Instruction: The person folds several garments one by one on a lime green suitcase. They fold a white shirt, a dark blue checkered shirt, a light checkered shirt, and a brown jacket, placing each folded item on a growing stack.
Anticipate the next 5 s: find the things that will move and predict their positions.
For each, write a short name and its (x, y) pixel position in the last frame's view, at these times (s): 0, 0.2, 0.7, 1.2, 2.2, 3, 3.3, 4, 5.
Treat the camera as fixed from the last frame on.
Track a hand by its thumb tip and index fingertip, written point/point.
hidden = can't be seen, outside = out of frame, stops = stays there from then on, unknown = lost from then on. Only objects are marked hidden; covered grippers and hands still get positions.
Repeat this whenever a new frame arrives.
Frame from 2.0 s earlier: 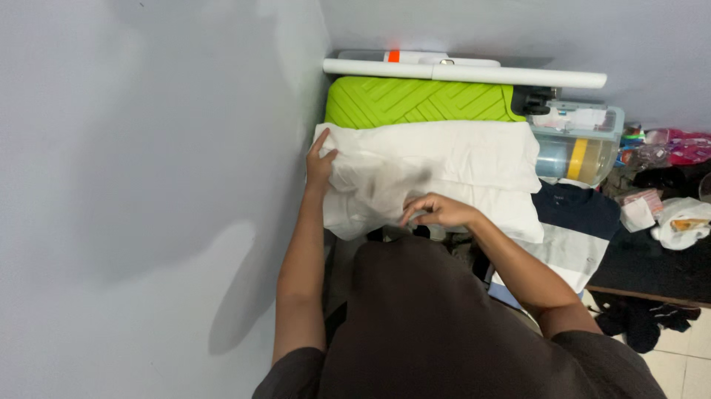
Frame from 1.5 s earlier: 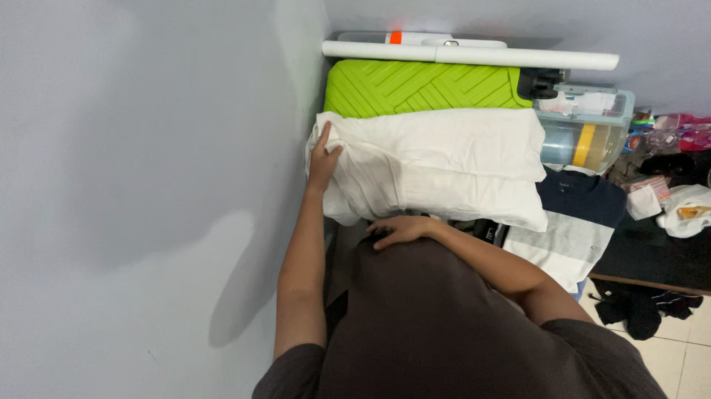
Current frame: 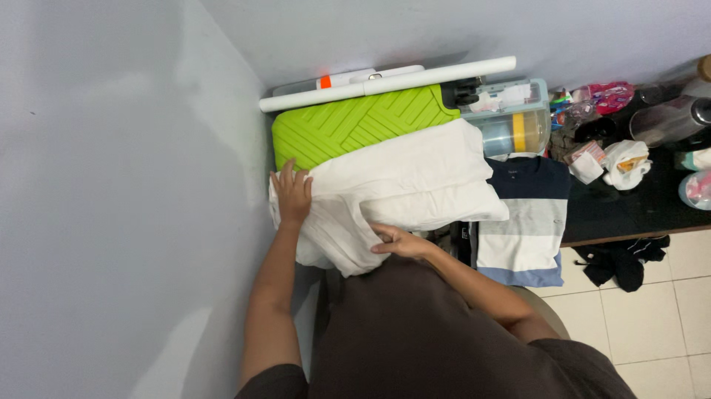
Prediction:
white collared shirt: (389, 191) (387, 189) (383, 174) (386, 169) (383, 166) (389, 168) (381, 167) (374, 167) (370, 167)
left hand: (311, 179)/(306, 172) (303, 166)/(301, 163) (294, 116)/(294, 108) (344, 170)/(317, 130) (319, 149)/(313, 133) (312, 153)/(306, 152) (301, 153)/(290, 141) (315, 239)/(298, 229) (274, 209)/(280, 202)
right hand: (371, 250)/(361, 223) (373, 250)/(369, 204) (376, 245)/(359, 231) (375, 264)/(349, 249) (451, 182)/(454, 165) (497, 160)/(493, 146) (489, 167)/(504, 157) (480, 205)/(474, 204) (509, 164)/(499, 156)

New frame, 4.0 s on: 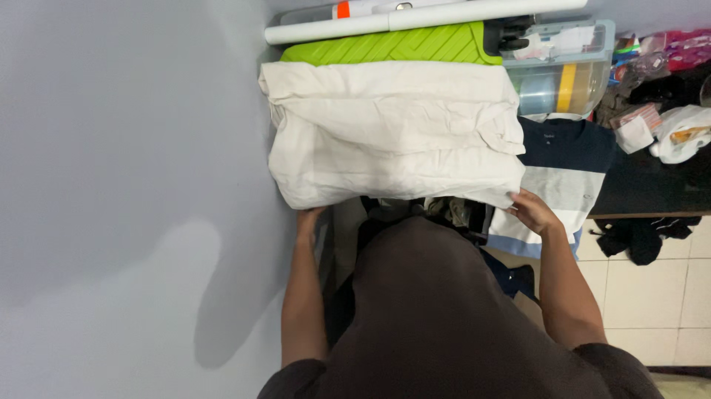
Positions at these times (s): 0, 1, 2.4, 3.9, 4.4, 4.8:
white collared shirt: (397, 133) (392, 135) (390, 134) (383, 120) (367, 115) (368, 111)
left hand: (325, 204)/(309, 191) (284, 173)/(291, 164) (290, 131)/(306, 109) (268, 140)/(280, 137) (253, 150)/(260, 125) (371, 186)/(377, 163)
right hand: (508, 188)/(500, 185) (550, 147)/(540, 136) (426, 210)/(423, 201) (357, 126)/(372, 89) (340, 121)/(346, 88) (363, 115)/(347, 97)

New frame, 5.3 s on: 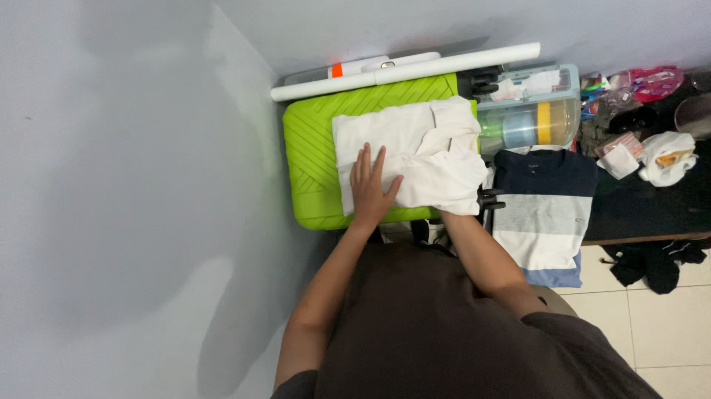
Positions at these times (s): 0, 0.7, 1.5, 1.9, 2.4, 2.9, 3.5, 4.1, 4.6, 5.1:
white collared shirt: (409, 157) (426, 157) (418, 165) (416, 154) (433, 163) (532, 262) (580, 220) (553, 159) (538, 159) (538, 155)
left hand: (402, 180)/(384, 152) (405, 178)/(396, 152) (380, 138)/(372, 122) (390, 123)/(381, 121) (398, 122)/(391, 111) (472, 222)/(477, 247) (491, 185)/(500, 189) (471, 145)/(471, 140) (496, 184)/(525, 156) (503, 189)/(522, 155)
right hand: (449, 146)/(424, 135) (498, 149)/(472, 138) (412, 215)/(402, 219) (402, 190)/(395, 192) (420, 198)/(425, 191) (504, 305)/(509, 290) (596, 323)/(549, 271) (524, 227)/(528, 221) (506, 222)/(506, 222) (505, 223)/(509, 235)

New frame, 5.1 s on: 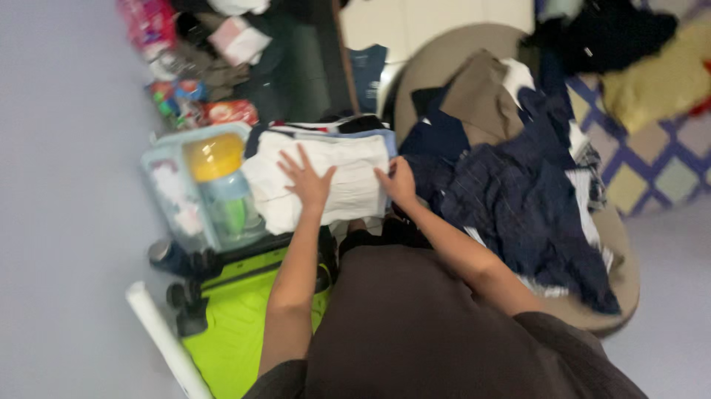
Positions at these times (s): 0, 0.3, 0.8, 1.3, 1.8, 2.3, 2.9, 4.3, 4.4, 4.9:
white collared shirt: (317, 177) (323, 172) (285, 145) stops
dark blue checkered shirt: (522, 199) (522, 199) (522, 199) (524, 173) (455, 154) (463, 161) (445, 151) outside (2, 394) (222, 349)
left hand: (338, 169)/(298, 145) (359, 169)/(336, 136) (426, 197)/(424, 161) (429, 209)/(425, 186) (474, 210)/(467, 180) (465, 205)/(454, 184) (384, 272)/(377, 247) outside outside outside
right hand: (376, 171)/(389, 168) (412, 187)/(415, 191) (524, 239)/(519, 239) (545, 219)/(516, 214) (454, 248)/(447, 236) (490, 220)/(502, 190) (601, 84)/(590, 69) outside (36, 239)/outside (294, 307)/(287, 307)

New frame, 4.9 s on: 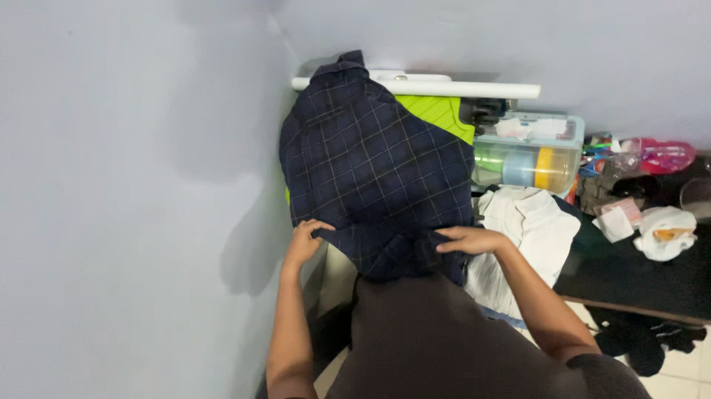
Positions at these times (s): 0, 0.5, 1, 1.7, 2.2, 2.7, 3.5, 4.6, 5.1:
dark blue checkered shirt: (375, 172) (373, 181) (358, 172) (354, 178) (375, 179) (376, 184) (386, 182) (213, 232) (225, 241)
left hand: (320, 240)/(332, 227) (323, 241)/(326, 225) (368, 180)/(366, 185) (358, 183)/(370, 185) (380, 194)/(381, 187) (418, 171)/(423, 151) (403, 174)/(388, 164) (100, 273)/(116, 204) (90, 283)/(91, 249)
right hand: (441, 248)/(429, 240) (443, 173)/(464, 153) (379, 241)/(368, 230) (411, 221)/(414, 216) (448, 192)/(439, 184) (438, 187)/(430, 169) (503, 46)/(507, 36) (372, 260)/(361, 234) (433, 161)/(424, 156)

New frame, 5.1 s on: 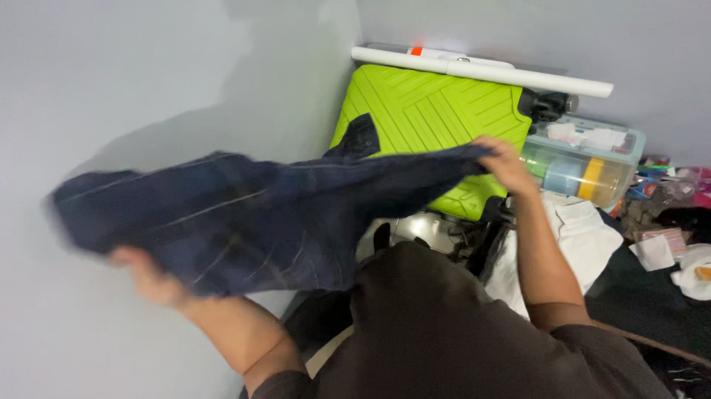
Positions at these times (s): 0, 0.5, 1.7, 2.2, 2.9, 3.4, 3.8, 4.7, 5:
dark blue checkered shirt: (267, 216) (423, 206) (430, 150) (431, 157) (422, 175) (424, 186) (432, 190) (440, 203) (440, 207)
left hand: (136, 243)/(136, 208) (272, 198)/(273, 167) (346, 59)/(347, 58) (348, 78)/(351, 70) (314, 151)/(321, 133) (323, 133)/(334, 120) (335, 145)/(329, 125) (322, 203)/(313, 195) (317, 197)/(313, 197)
right hand: (478, 161)/(469, 155) (645, 189)/(629, 179) (570, 112)/(572, 113) (584, 118)/(580, 115) (551, 179)/(549, 176) (535, 176)/(543, 158) (557, 171)/(563, 153) (548, 169)/(557, 147) (550, 171)/(559, 148)

